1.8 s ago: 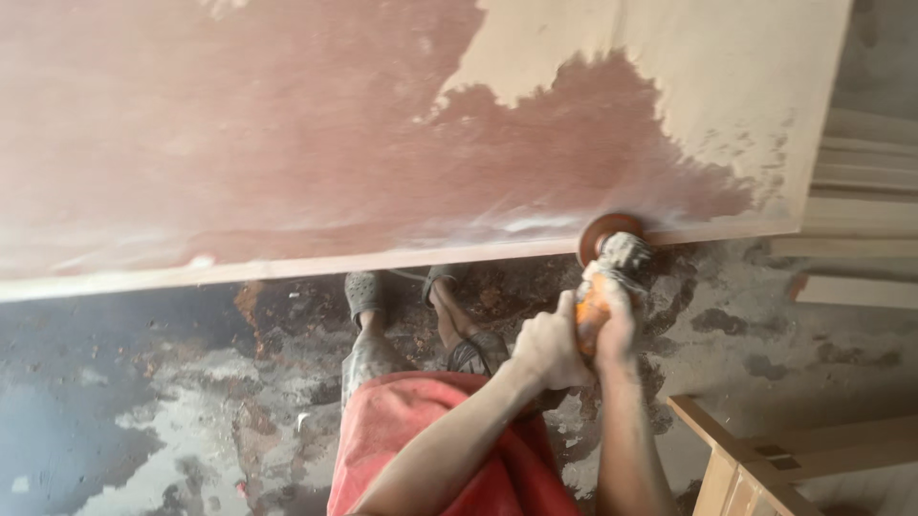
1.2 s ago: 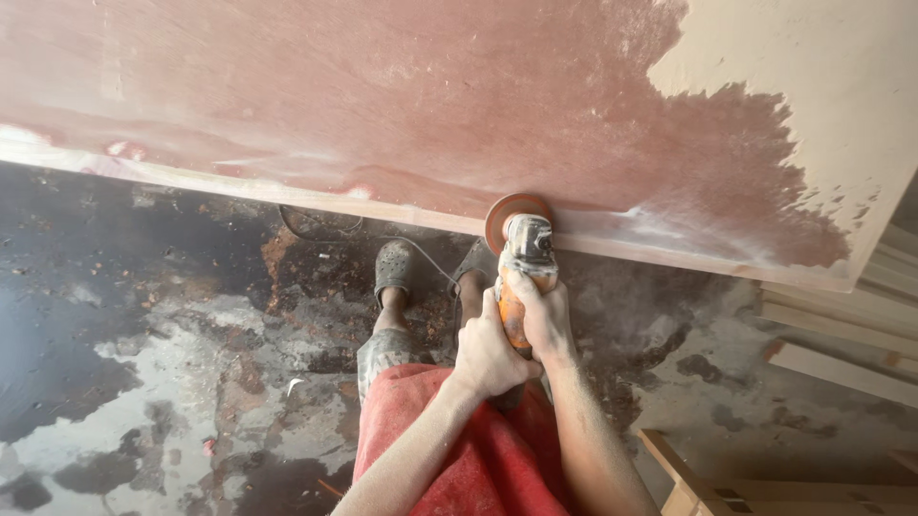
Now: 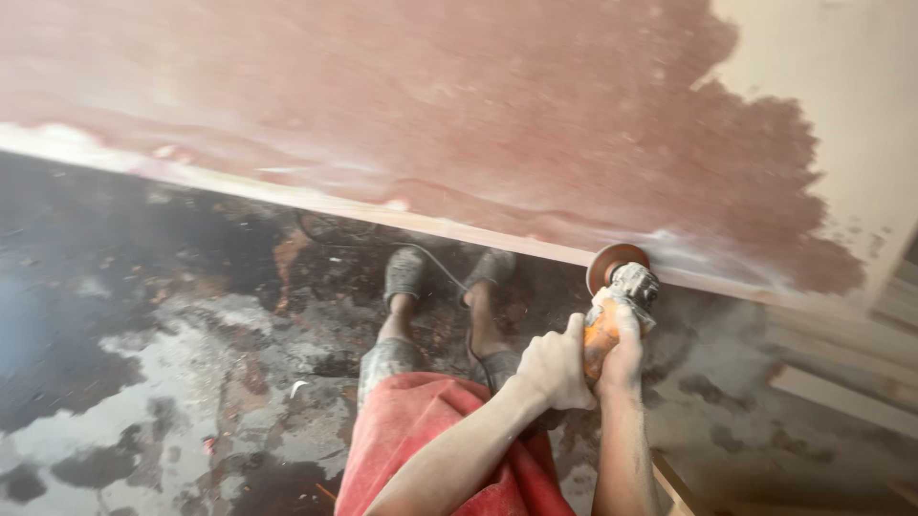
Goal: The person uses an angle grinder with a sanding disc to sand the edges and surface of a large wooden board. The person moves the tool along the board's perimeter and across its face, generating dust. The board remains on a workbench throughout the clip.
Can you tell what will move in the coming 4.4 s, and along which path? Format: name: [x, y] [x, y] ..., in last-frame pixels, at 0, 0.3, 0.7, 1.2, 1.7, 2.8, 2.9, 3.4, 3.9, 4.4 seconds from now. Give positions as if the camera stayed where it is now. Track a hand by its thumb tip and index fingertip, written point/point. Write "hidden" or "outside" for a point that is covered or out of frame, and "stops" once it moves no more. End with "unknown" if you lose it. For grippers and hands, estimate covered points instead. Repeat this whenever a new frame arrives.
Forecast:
orange angle grinder with sanding disc: [614, 308] [412, 264] [531, 291] [708, 322] [795, 341] [647, 298] [628, 296] [645, 302] [755, 331] [824, 344]
left hand: [586, 394]/[568, 322] [442, 355]/[399, 290] [556, 380]/[508, 319] [705, 406]/[670, 347] [787, 415]/[758, 358] [643, 384]/[598, 312] [632, 378]/[589, 310] [667, 384]/[618, 326] [754, 410]/[710, 346] [799, 413]/[770, 348]
right hand: [615, 302]/[599, 290] [394, 283]/[391, 270] [517, 299]/[511, 288] [708, 327]/[694, 315] [800, 344]/[781, 331] [643, 302]/[634, 289] [622, 304]/[610, 288] [636, 310]/[625, 299] [761, 333]/[745, 320] [835, 336]/[813, 324]

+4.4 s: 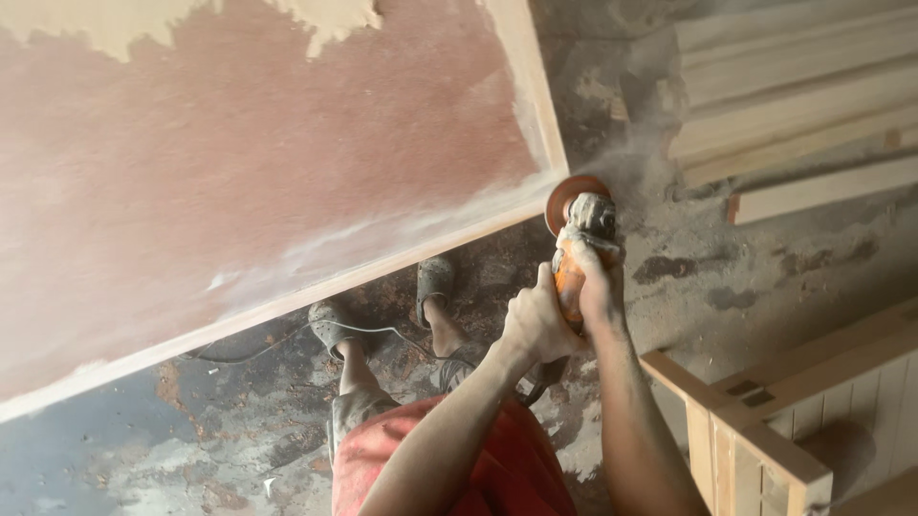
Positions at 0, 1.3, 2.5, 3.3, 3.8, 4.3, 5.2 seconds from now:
orange angle grinder with sanding disc: [584, 249] [354, 332] [449, 273] [344, 328] [329, 333] [530, 271] [302, 332]
left hand: [588, 346]/[544, 280] [397, 423]/[352, 368] [477, 372]/[429, 309] [393, 415]/[344, 355] [389, 407]/[345, 361] [550, 360]/[505, 299] [356, 414]/[302, 360]
right hand: [578, 241]/[563, 232] [334, 348]/[338, 337] [433, 282]/[433, 272] [323, 343]/[323, 328] [301, 363]/[306, 348] [518, 275]/[510, 265] [274, 356]/[280, 334]

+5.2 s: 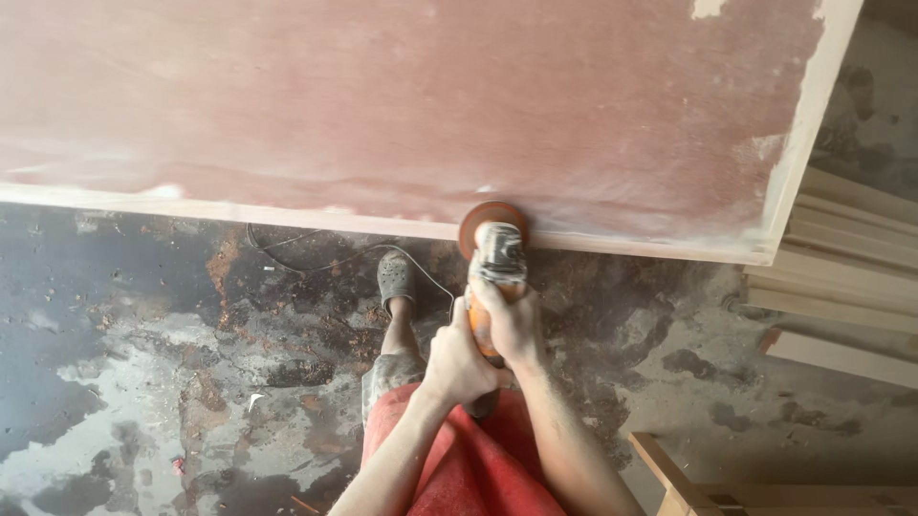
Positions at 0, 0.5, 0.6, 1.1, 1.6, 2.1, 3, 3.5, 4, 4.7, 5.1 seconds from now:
orange angle grinder with sanding disc: [496, 275] [566, 289] [547, 285] [596, 291] [529, 285] [557, 280] [486, 283] [676, 298] [701, 290] [518, 276] [614, 287]
left hand: [513, 368]/[469, 300] [548, 382]/[526, 311] [535, 378]/[513, 309] [584, 383]/[558, 313] [548, 378]/[509, 320] [538, 374]/[512, 312] [531, 366]/[490, 305] [678, 389]/[640, 323] [675, 378]/[648, 308] [545, 370]/[499, 304] [597, 380]/[571, 309]
right hand: [478, 284]/[476, 268] [558, 288]/[549, 276] [547, 286]/[538, 276] [591, 292]/[583, 278] [512, 298]/[506, 286] [546, 283]/[538, 276] [468, 303]/[478, 285] [670, 301]/[659, 290] [700, 290]/[683, 279] [504, 285]/[500, 276] [607, 284]/[596, 277]

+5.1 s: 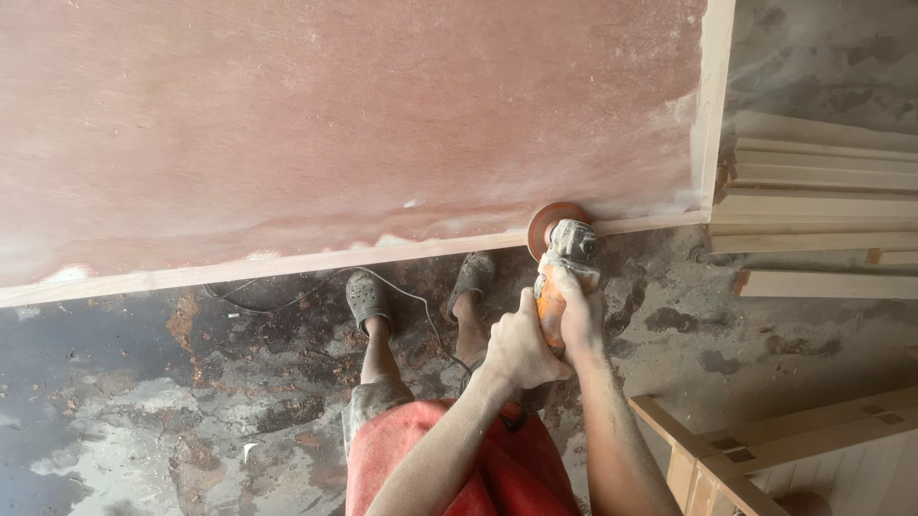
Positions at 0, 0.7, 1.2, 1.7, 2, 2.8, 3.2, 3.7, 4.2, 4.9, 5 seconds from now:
orange angle grinder with sanding disc: [565, 272] [596, 274] [692, 269] [679, 274] [640, 267] [685, 268] [695, 265] [554, 280] [399, 296] [700, 258] [738, 260]
left hand: [565, 367]/[529, 302] [608, 368]/[563, 308] [676, 350]/[644, 285] [673, 353]/[640, 295] [673, 348]/[633, 290] [672, 358]/[636, 294] [684, 351]/[645, 288] [579, 368]/[526, 309] [457, 377]/[402, 323] [709, 346]/[667, 286] [748, 334]/[704, 281]
right hand: [557, 271]/[547, 265] [590, 281]/[579, 268] [697, 267]/[677, 263] [685, 272]/[669, 260] [638, 282]/[631, 274] [695, 270]/[679, 261] [701, 267]/[689, 257] [542, 286]/[535, 279] [386, 313]/[390, 303] [699, 258]/[681, 252] [740, 255]/[720, 250]

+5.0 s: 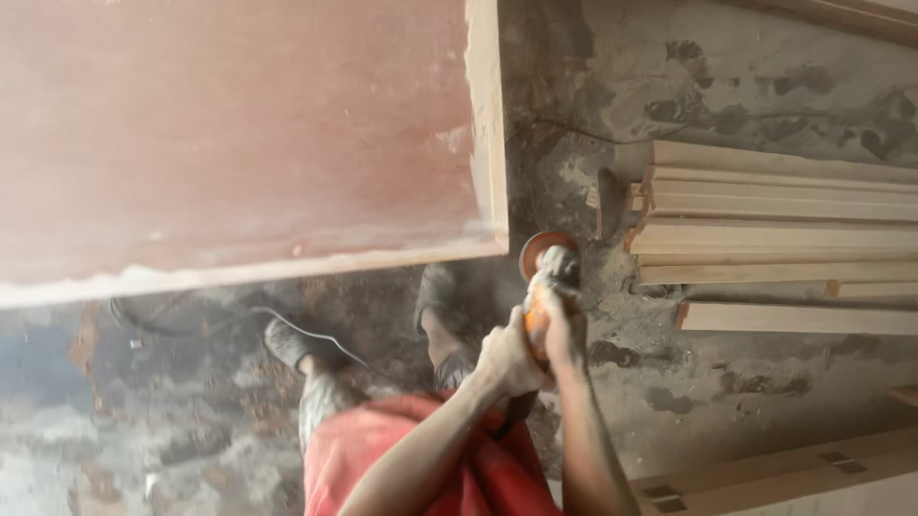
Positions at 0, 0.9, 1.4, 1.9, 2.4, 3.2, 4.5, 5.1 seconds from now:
orange angle grinder with sanding disc: [549, 292] [658, 285] [855, 80] outside [657, 84] [570, 114] outside outside
left hand: [553, 372]/[522, 314] [688, 349]/[603, 313] [832, 179]/[782, 162] outside/[868, 29] [745, 101]/[653, 128] [662, 101]/[577, 141] outside outside
right hand: [547, 287]/[538, 281] [674, 257]/[631, 263] [917, 53]/[844, 50] outside [659, 87]/[631, 98] [569, 128]/[559, 129] outside outside

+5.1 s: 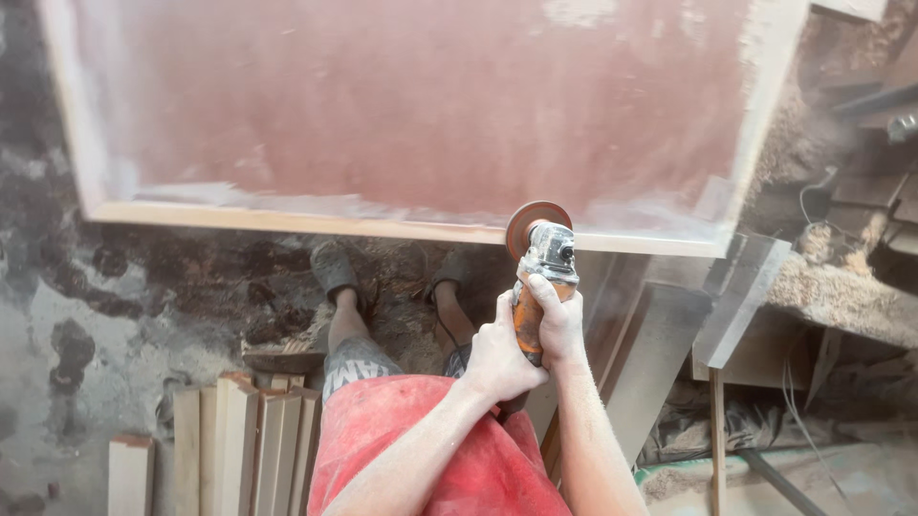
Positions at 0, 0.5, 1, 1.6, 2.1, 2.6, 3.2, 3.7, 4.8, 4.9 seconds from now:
orange angle grinder with sanding disc: [544, 278] [316, 247] [202, 240] [261, 259] [352, 277] [428, 283] [582, 295] [708, 305] [404, 260] [357, 251]
left hand: [549, 364]/[515, 292] [352, 342]/[306, 272] [261, 330]/[211, 273] [281, 365]/[249, 293] [357, 377]/[331, 299] [428, 380]/[404, 299] [586, 380]/[556, 315] [691, 382]/[673, 314] [415, 356]/[384, 286] [375, 353]/[340, 283]
right hand: [535, 277]/[528, 269] [291, 251]/[304, 245] [178, 254]/[201, 249] [243, 262]/[260, 258] [337, 278]/[343, 274] [416, 284]/[418, 279] [571, 300]/[561, 294] [709, 302]/[692, 291] [393, 259]/[395, 253] [343, 255]/[350, 248]

